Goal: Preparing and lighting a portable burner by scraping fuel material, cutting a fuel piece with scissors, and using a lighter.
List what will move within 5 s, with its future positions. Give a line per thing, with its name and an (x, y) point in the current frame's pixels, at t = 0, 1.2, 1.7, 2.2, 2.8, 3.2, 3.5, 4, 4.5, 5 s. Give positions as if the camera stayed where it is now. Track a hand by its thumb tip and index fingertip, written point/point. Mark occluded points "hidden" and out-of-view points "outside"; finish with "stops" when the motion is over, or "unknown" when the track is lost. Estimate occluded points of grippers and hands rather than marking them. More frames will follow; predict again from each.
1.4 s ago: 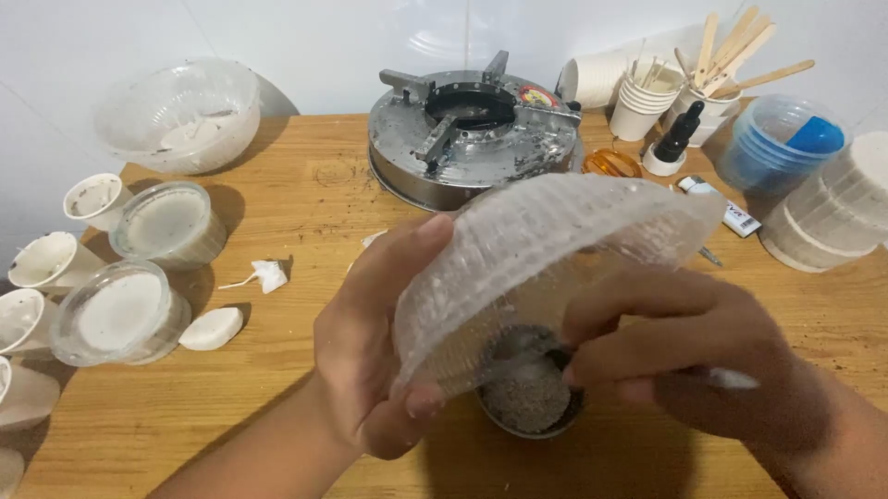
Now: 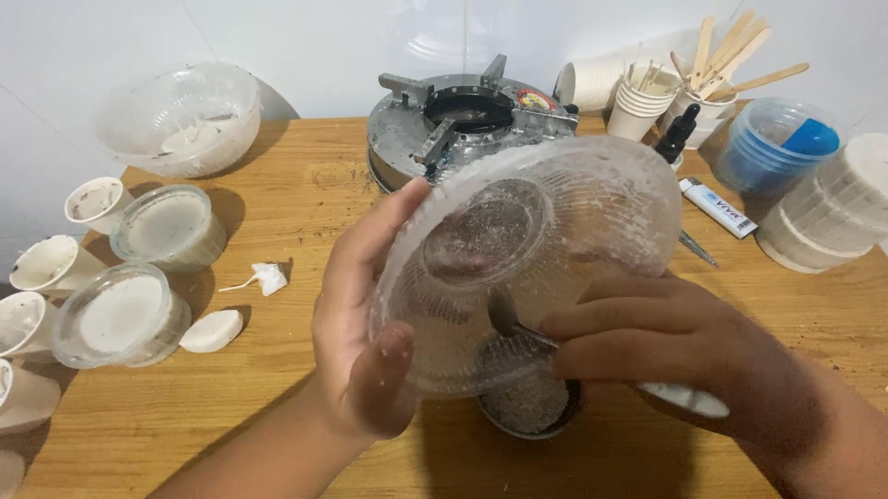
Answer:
clear ribbed plastic bowl: (520, 263) (554, 235) (542, 223) (548, 235) (528, 236) (535, 263) (530, 261) (527, 263) (533, 262) (536, 265)
metal spoon: (597, 353) (617, 325) (606, 360) (625, 359) (663, 335) (611, 367) (600, 362) (626, 354) (627, 353) (616, 363)
left hand: (392, 331)/(403, 198) (439, 359)/(424, 185) (401, 330)/(413, 174) (411, 338)/(424, 179) (402, 327)/(418, 175) (424, 340)/(446, 195) (413, 335)/(438, 194) (408, 320)/(442, 190) (399, 321)/(437, 186) (408, 321)/(440, 193)
right hand: (586, 386)/(563, 374) (642, 347)/(562, 317) (637, 400)/(550, 380) (618, 390)/(563, 391) (674, 360)/(586, 346) (581, 381)/(547, 363) (584, 370)/(535, 356) (597, 368)/(571, 360) (595, 366)/(550, 358) (581, 373)/(544, 358)

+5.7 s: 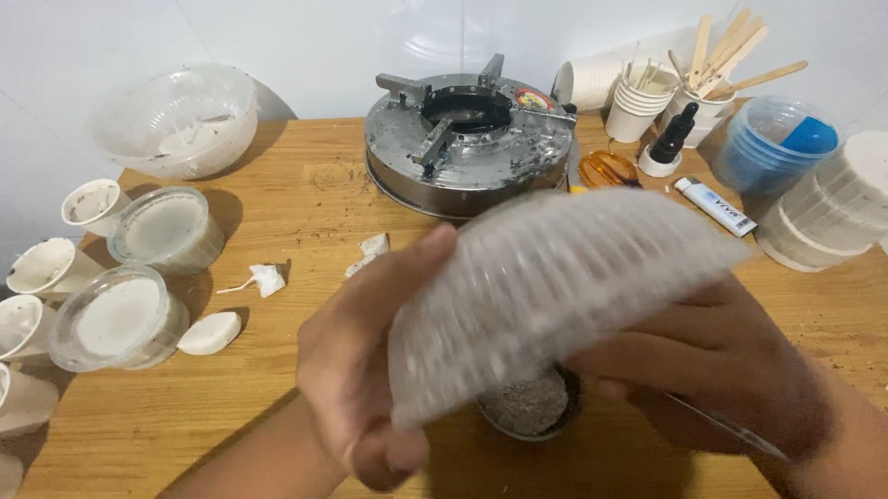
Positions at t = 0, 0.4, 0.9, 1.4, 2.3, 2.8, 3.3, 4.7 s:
clear ribbed plastic bowl: (555, 294) (562, 308) (568, 308) (536, 267) (525, 277) (512, 265) (507, 262) (526, 283)
metal spoon: (680, 402) (689, 413) (698, 393) (679, 383) (704, 242) (658, 244) (598, 268) (612, 274)
left hand: (400, 454)/(426, 249) (396, 458)/(413, 258) (406, 464)/(427, 255) (395, 417)/(413, 228) (389, 231)/(478, 226) (388, 234)/(434, 187) (394, 258)/(408, 175) (408, 279)/(429, 165)
right hand: (606, 364)/(576, 362) (683, 371)/(667, 358) (626, 395)/(620, 374) (631, 401)/(573, 383) (675, 235)/(654, 230) (673, 222)/(680, 211) (646, 240)/(595, 263) (624, 277)/(565, 276)

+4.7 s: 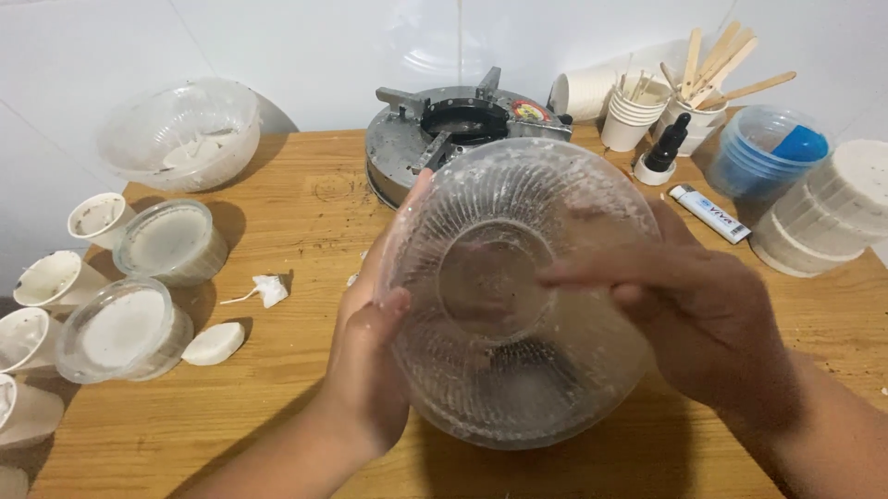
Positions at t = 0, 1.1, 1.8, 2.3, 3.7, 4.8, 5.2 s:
clear ribbed plastic bowl: (520, 291) (517, 302) (520, 286) (497, 276) (544, 300) stops
metal spoon: (604, 281) (587, 325) (595, 260) (602, 321) (642, 357) (603, 362) (619, 349)
left hand: (405, 289)/(426, 178) (401, 307)/(436, 188) (410, 294)/(431, 185) (380, 319)/(391, 187) (403, 450)/(436, 303) (403, 432)/(431, 299) (404, 435)/(441, 288)
right hand: (614, 285)/(559, 284) (618, 327)/(561, 324) (632, 269)/(578, 271) (631, 341)/(565, 314) (654, 369)/(581, 344) (607, 374)/(569, 373) (610, 347)/(595, 366)

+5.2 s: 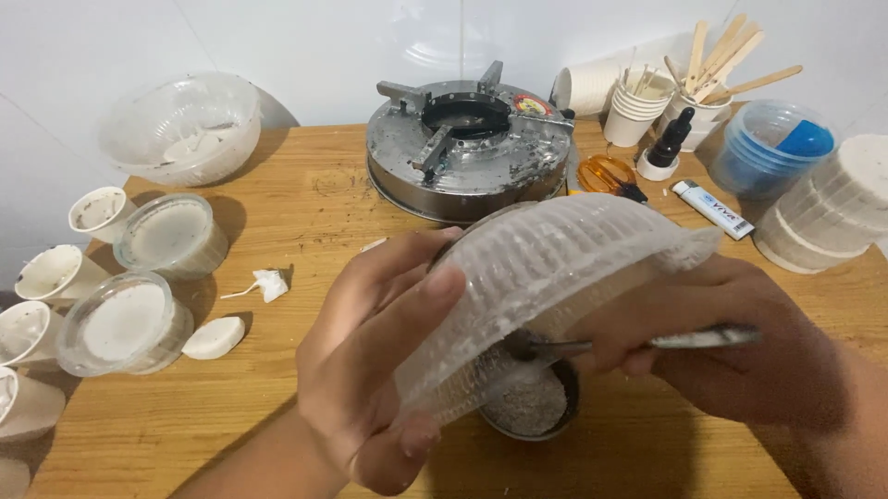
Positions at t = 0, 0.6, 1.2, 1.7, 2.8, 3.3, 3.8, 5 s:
clear ribbed plastic bowl: (544, 288) (540, 291) (537, 296) (543, 294) (534, 278) (477, 227) (276, 125) (290, 143)
metal spoon: (624, 344) (610, 366) (599, 363) (617, 365) (685, 319) (694, 312) (715, 248) (596, 296)
left hand: (409, 427)/(446, 280) (402, 433)/(433, 283) (414, 417)/(437, 262) (412, 403)/(431, 257) (410, 366)/(396, 215) (364, 279)/(367, 163) (165, 198)/(205, 116) (277, 175)/(276, 188)
right hand: (615, 342)/(600, 360) (628, 382)/(573, 381) (590, 372)/(554, 379) (599, 367)/(556, 375) (698, 343)/(594, 307) (686, 341)/(616, 290) (769, 229)/(676, 248) (637, 227)/(601, 286)

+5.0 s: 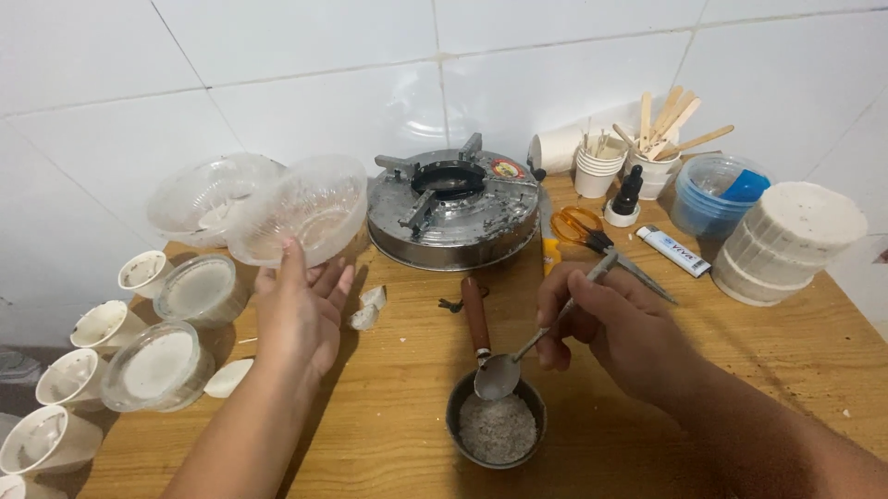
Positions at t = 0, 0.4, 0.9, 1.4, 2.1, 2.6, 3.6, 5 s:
clear ribbed plastic bowl: (298, 212) (295, 243) stops
metal spoon: (544, 330) (533, 352) (534, 330) (544, 333) (534, 367) (470, 296) (423, 266) (359, 209)
small saucepan with wooden handle: (495, 419) (495, 419) (495, 419) (495, 419) (536, 424) (481, 348) (437, 317) (390, 243)
round metal portable burner: (452, 207) (452, 207) (452, 207) (452, 207) (452, 207) (452, 207) (471, 208) (508, 392)
left hand: (286, 239)/(286, 249) (301, 255)/(362, 268) (336, 276)/(362, 247) (472, 358)/(503, 338) (489, 402)/(482, 390) (421, 343)/(427, 328) (380, 311)/(382, 302) (352, 282)/(349, 269)
right hand: (572, 271)/(548, 321) (553, 332)/(543, 344) (567, 306)/(548, 320) (563, 278)/(554, 309) (562, 288)/(514, 320) (554, 214)/(551, 244) (521, 211)/(536, 222) (605, 387)/(565, 358)

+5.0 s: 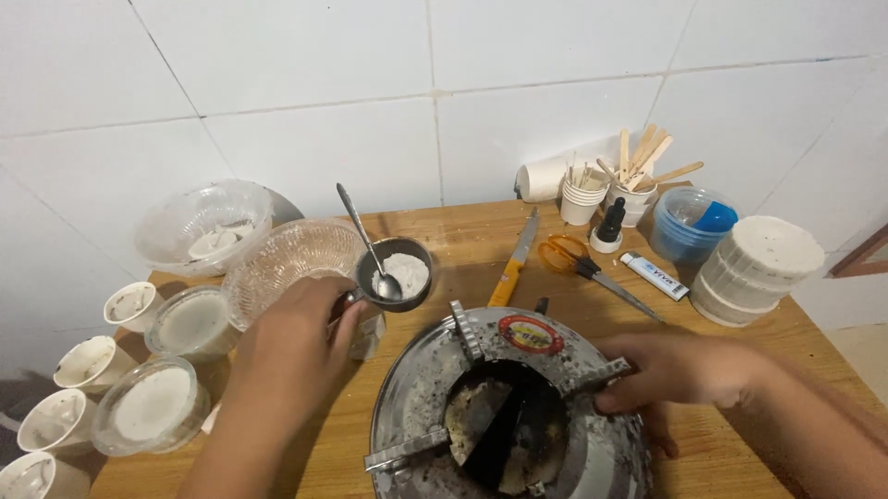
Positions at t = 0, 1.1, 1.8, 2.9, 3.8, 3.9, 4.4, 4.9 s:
metal spoon: (366, 243) (391, 278) stops
small saucepan with wooden handle: (395, 274) (414, 302) stops
round metal portable burner: (511, 416) (503, 418) (506, 424) (504, 444) (523, 447) (525, 443) (512, 447) (511, 456)
left hand: (358, 313)/(354, 299) (377, 331)/(368, 303) (427, 433)/(422, 384) (412, 434)/(422, 382) outside/(456, 491) outside/(455, 482) outside/(446, 446) outside/(443, 448)
right hand: (601, 408)/(561, 380) (592, 399)/(554, 296) (566, 427)/(553, 328) (576, 497)/(585, 375) (623, 424)/(616, 354) (620, 414)/(613, 349) (609, 400)/(601, 354) (599, 402)/(588, 362)

